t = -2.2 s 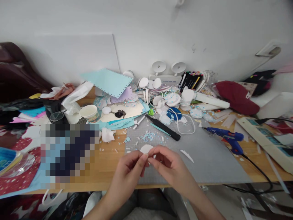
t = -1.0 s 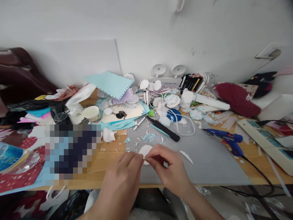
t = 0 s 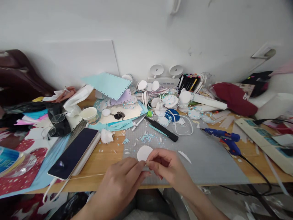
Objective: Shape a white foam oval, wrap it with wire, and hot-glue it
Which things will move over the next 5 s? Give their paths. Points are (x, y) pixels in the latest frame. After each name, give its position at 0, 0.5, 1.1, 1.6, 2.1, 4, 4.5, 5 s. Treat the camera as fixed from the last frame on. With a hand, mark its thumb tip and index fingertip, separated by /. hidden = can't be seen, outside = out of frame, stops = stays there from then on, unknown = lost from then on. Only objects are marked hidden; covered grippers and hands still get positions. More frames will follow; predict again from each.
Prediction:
thin metal wire: (146, 165) (143, 168) (141, 166) (139, 168) (141, 169) hidden hidden hidden
left hand: (143, 174)/(147, 171) (141, 165)/(137, 185) (141, 162)/(136, 180) stops
right hand: (145, 162)/(148, 167) (150, 168)/(143, 172) (140, 172)/(145, 172) (141, 174)/(145, 171) (141, 173)/(145, 170) (142, 159)/(144, 157) (148, 151)/(151, 152) (150, 149)/(154, 150)

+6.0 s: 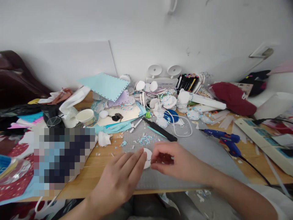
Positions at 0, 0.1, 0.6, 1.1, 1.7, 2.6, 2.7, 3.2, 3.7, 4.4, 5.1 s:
thin metal wire: (149, 161) (145, 160) (140, 161) (142, 159) (142, 165) (139, 155) (138, 158) (140, 152) (144, 153) (145, 159) (145, 160)
left hand: (138, 169)/(148, 157) (137, 167)/(145, 165) (135, 164)/(140, 170) (140, 163)/(143, 169) (141, 158)/(139, 172) (133, 158)/(137, 161) (134, 158)/(136, 164) (134, 154)/(136, 156) (138, 164)/(141, 162) (139, 164)/(140, 170) (134, 166)/(141, 166)
right hand: (151, 165)/(154, 166) (150, 163)/(151, 167) (142, 163)/(142, 161) (147, 157)/(146, 161) (150, 166)/(145, 166) (144, 157)/(142, 158) (145, 160)/(141, 159) (144, 157)/(144, 155) (150, 152)/(150, 155) (150, 159)/(148, 155) (149, 164)/(151, 160)

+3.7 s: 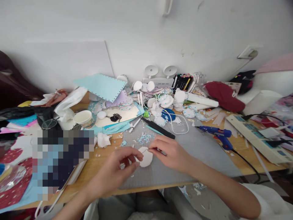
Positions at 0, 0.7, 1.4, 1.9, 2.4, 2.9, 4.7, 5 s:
thin metal wire: (145, 151) (146, 157) (146, 158) (143, 157) (145, 154) (147, 164) (147, 148) (149, 149)
left hand: (140, 162)/(143, 160) (140, 162)/(142, 168) (136, 165)/(143, 164) (139, 158)/(136, 167) (135, 160)/(137, 152) (145, 166)/(140, 180) unknown
right hand: (151, 150)/(151, 153) (151, 157)/(149, 153) (150, 161)/(152, 157) (149, 155)/(149, 159) (153, 155)/(152, 156) (163, 165)/(155, 164) (157, 147)/(155, 151) (157, 147)/(157, 150)

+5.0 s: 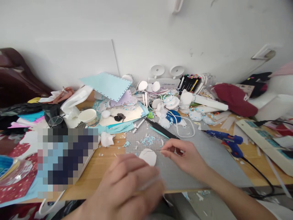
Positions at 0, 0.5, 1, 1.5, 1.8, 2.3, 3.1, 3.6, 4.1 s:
thin metal wire: (153, 152) (151, 156) (149, 158) (151, 159) (150, 156) (151, 159) (151, 153) stops
left hand: (153, 191)/(167, 183) (139, 163)/(145, 158) (138, 159)/(142, 163) (140, 160)/(143, 166) (140, 156)/(142, 162) (135, 161)/(143, 158) (140, 155)/(143, 150) (140, 156)/(145, 159) (138, 157)/(143, 157)
right hand: (162, 150)/(162, 153) (159, 155)/(162, 159) (162, 160)/(158, 159) (162, 157)/(161, 162) (162, 155)/(161, 158) (160, 160)/(162, 162) (166, 153)/(166, 157) (167, 153)/(167, 158) (166, 155)/(164, 157)

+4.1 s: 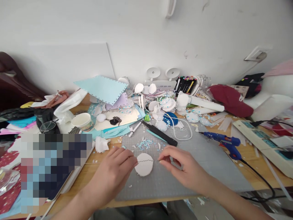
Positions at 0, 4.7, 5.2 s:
plastic water bottle with blue label: hidden outside (130, 170)
left hand: (133, 164)/(138, 164) outside/(140, 217) (149, 174)/(140, 159)
right hand: (162, 161)/(160, 163) (186, 157)/(187, 157) (163, 152)/(169, 154)

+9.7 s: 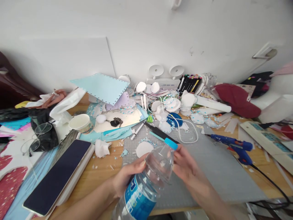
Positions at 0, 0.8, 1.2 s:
thin metal wire: (158, 174) (155, 164) (156, 165)
plastic water bottle with blue label: (140, 196) (140, 188) (140, 191)
left hand: (146, 164)/(160, 159) (146, 154)/(160, 158) (149, 154)/(164, 159)
right hand: (176, 166)/(171, 155) (169, 170)/(154, 147) (171, 178)/(151, 151)

